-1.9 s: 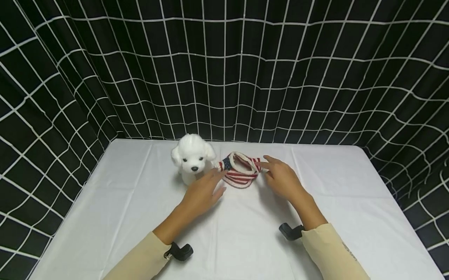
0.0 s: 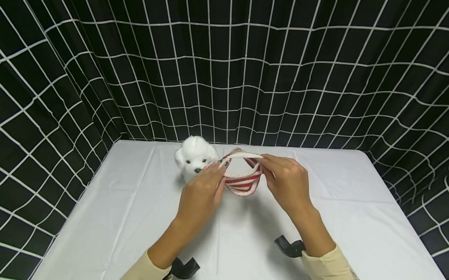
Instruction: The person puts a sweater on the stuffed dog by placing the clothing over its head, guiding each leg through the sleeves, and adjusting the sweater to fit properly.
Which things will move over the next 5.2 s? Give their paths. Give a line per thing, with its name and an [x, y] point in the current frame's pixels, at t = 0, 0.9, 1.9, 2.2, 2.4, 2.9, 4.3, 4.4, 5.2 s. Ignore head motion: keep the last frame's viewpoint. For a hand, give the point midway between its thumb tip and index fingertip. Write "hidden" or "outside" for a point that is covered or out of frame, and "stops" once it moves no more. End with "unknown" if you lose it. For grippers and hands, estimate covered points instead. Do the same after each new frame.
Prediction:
red and white striped flag sweater: [243, 174] [198, 148] [197, 150] [195, 152] [194, 151] [195, 152] [192, 147] [192, 147] [199, 163]
left hand: [234, 170] [197, 147] [198, 144] [176, 134] [187, 139] [196, 142] [200, 169] [200, 169] [201, 166]
right hand: [268, 160] [225, 134] [224, 152] [225, 152] [224, 152] [224, 151] [203, 155] [204, 156] [205, 181]

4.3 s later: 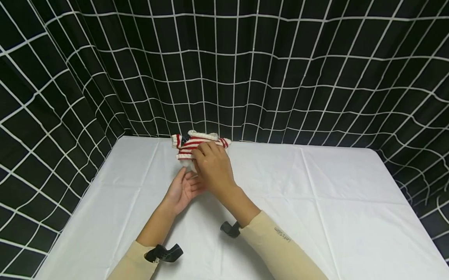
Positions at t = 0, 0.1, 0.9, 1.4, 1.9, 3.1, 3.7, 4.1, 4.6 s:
red and white striped flag sweater: [196, 145] [197, 145] [203, 161] [201, 160] [200, 161] [200, 162] [200, 166] [202, 172] [202, 175]
white stuffed dog: [194, 162] [193, 163] [203, 153] [201, 154] [200, 153] [200, 155] stops
left hand: [204, 167] [204, 167] [206, 164] [192, 156] [196, 159] [184, 145] [201, 148] [204, 152] [203, 156]
right hand: [208, 154] [209, 155] [210, 180] [234, 149] [231, 153] [236, 139] [220, 145] [223, 149] [223, 153]

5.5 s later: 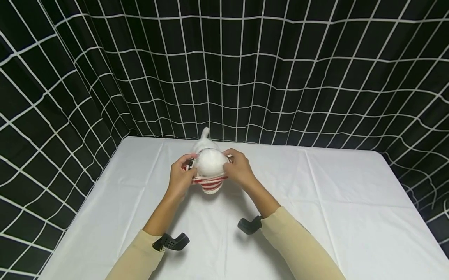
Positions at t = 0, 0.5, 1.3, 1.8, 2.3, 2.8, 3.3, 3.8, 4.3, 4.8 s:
red and white striped flag sweater: [210, 181] [209, 181] [201, 171] [203, 177] [203, 178] [203, 178] [203, 176] [202, 173] [202, 173] [207, 168]
left hand: [209, 162] [208, 162] [216, 171] [219, 184] [219, 185] [218, 184] [204, 168] [207, 166] [207, 167] [195, 159]
right hand: [234, 160] [234, 162] [218, 146] [218, 145] [218, 144] [218, 142] [237, 160] [230, 162] [229, 164] [239, 158]

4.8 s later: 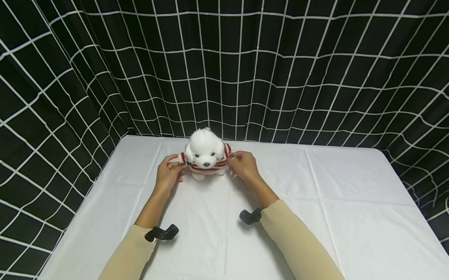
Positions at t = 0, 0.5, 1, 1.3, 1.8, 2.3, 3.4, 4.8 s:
red and white striped flag sweater: [206, 167] [207, 169] [216, 177] [229, 185] [242, 184] [249, 175] [244, 175] [245, 178]
white stuffed dog: [206, 155] [206, 155] [215, 164] [229, 174] [243, 191] [247, 190] [248, 192] [246, 194]
left hand: [195, 158] [206, 153] [218, 155] [230, 163] [241, 171] [241, 168] [242, 179] [248, 182]
right hand: [239, 157] [227, 151] [236, 152] [248, 162] [261, 173] [268, 174] [256, 170] [255, 171]

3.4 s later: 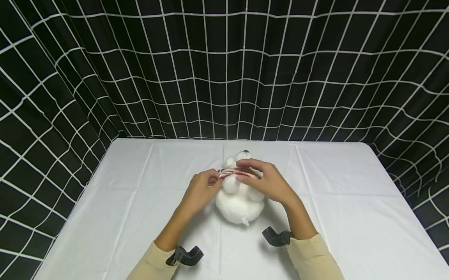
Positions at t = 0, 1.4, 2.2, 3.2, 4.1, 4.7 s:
red and white striped flag sweater: [235, 173] [236, 176] [232, 174] [233, 175] [231, 178] [230, 185]
left hand: [233, 177] [239, 180] [230, 177] [227, 164] [236, 169] [236, 171]
right hand: [247, 168] [246, 169] [239, 173] [244, 172] [236, 166] [243, 168]

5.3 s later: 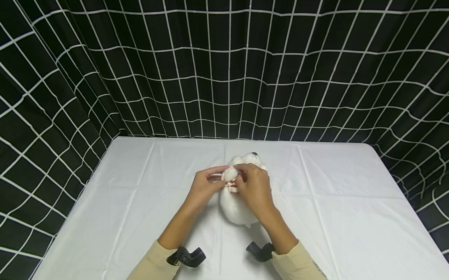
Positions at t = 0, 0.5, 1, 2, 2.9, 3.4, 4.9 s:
red and white striped flag sweater: [232, 184] [232, 185] [233, 184] [237, 179] [225, 172] [232, 172] [240, 179]
white stuffed dog: [239, 191] [239, 192] [239, 191] [237, 189] [225, 186] [227, 186] [232, 188]
left hand: [236, 173] [238, 175] [237, 176] [228, 172] [221, 173] [228, 179] [247, 176]
right hand: [246, 169] [247, 170] [245, 168] [256, 175] [245, 173] [255, 168] [253, 175]

